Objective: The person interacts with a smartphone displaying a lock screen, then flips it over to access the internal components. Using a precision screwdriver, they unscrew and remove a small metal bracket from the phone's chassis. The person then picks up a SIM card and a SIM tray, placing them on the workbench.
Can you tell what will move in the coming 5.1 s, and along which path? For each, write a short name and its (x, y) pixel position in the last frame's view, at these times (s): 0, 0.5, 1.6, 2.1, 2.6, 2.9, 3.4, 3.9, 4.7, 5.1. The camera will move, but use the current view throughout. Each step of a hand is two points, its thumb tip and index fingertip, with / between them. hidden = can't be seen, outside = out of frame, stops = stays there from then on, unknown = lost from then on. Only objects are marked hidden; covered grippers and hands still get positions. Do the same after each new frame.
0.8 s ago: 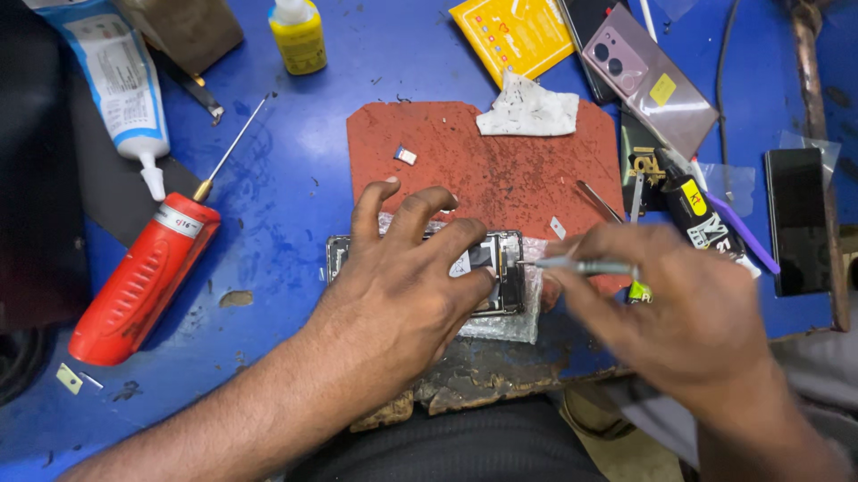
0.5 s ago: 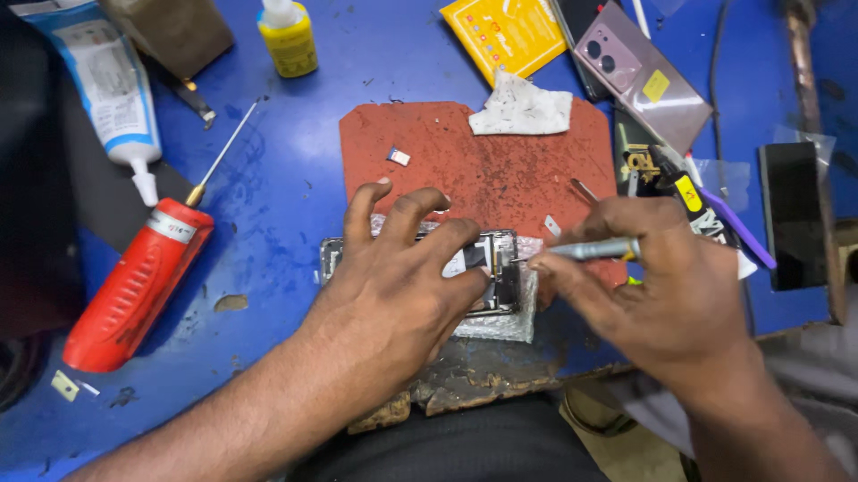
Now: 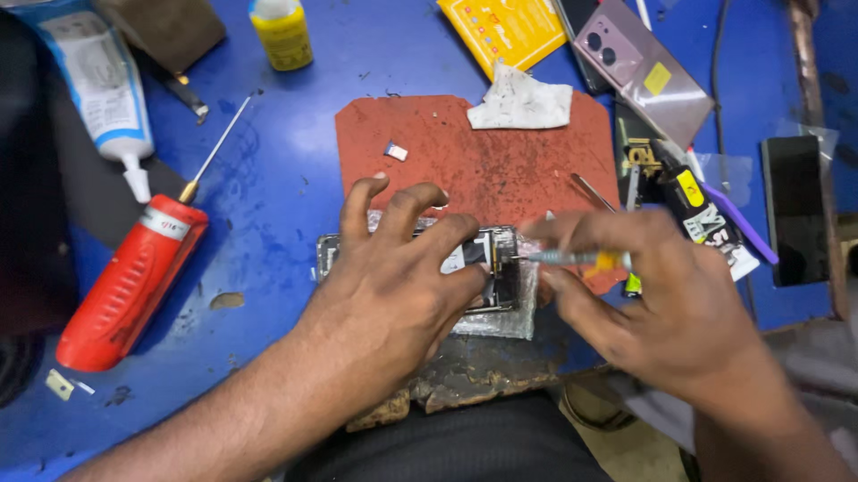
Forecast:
opened smartphone with exposed internals: (420, 272) (420, 273) (414, 276) (413, 270) (445, 281) (429, 296) stops
silver precision screwdriver with orange band: (576, 258) (571, 268) (554, 138) (652, 86) (667, 109) (691, 133) (583, 212) (588, 193) (579, 173) (650, 189)
stained white cloth: (520, 102) (520, 102) (504, 103) (596, 58) (604, 70) (590, 90) stops
small SIM tray with SIM card: (395, 151) (395, 151) (395, 151) (395, 151) (395, 151) (395, 151) hidden hidden (420, 185) (582, 284)
left hand: (455, 306)/(466, 286) (456, 310)/(473, 286) (442, 289)/(437, 207) (444, 310)/(442, 238) (460, 290)/(453, 251) (387, 183)/(389, 151) (402, 169)/(409, 157) (368, 139)/(351, 127) (402, 164)/(419, 142) (594, 314)/(594, 302)
right hand: (539, 263)/(587, 220) (547, 280)/(585, 238) (545, 137)/(539, 103) (624, 69)/(641, 64) (649, 95)/(662, 70) (629, 107)/(631, 93) (538, 197)/(534, 180) (548, 192)/(550, 164) (589, 167)/(618, 132) (571, 292)/(587, 277)

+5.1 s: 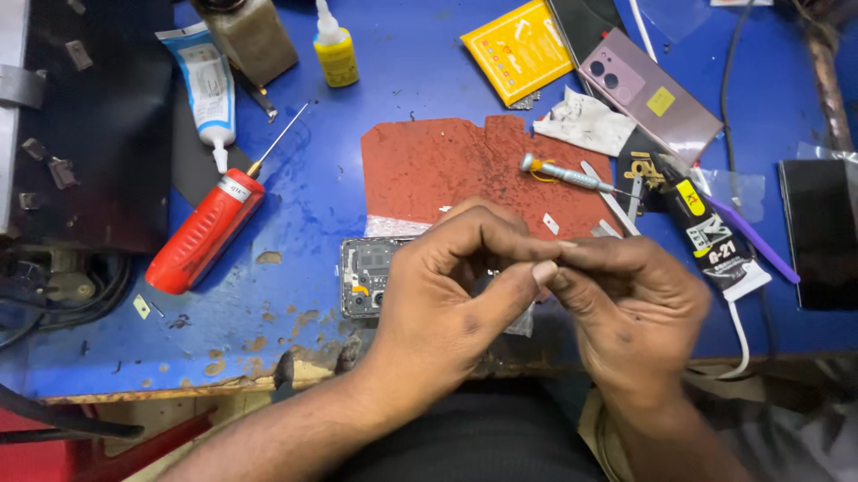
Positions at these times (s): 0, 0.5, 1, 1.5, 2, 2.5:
opened smartphone with exposed internals: (409, 277) (432, 286) (469, 288) (485, 257) (482, 295) (473, 293)
small SIM tray with SIM card: (555, 261) (563, 276) (590, 264) (579, 238) (552, 249) (534, 241)
left hand: (546, 271)/(546, 261) (479, 340)/(493, 239) (482, 347)/(504, 235) (511, 336)/(514, 197) (464, 380)/(529, 239) (450, 357)/(521, 248)
right hand: (550, 273)/(565, 260) (578, 285)/(583, 268) (612, 275)/(616, 253) (611, 247)/(657, 228) (590, 262)/(612, 236) (573, 265)/(578, 233)

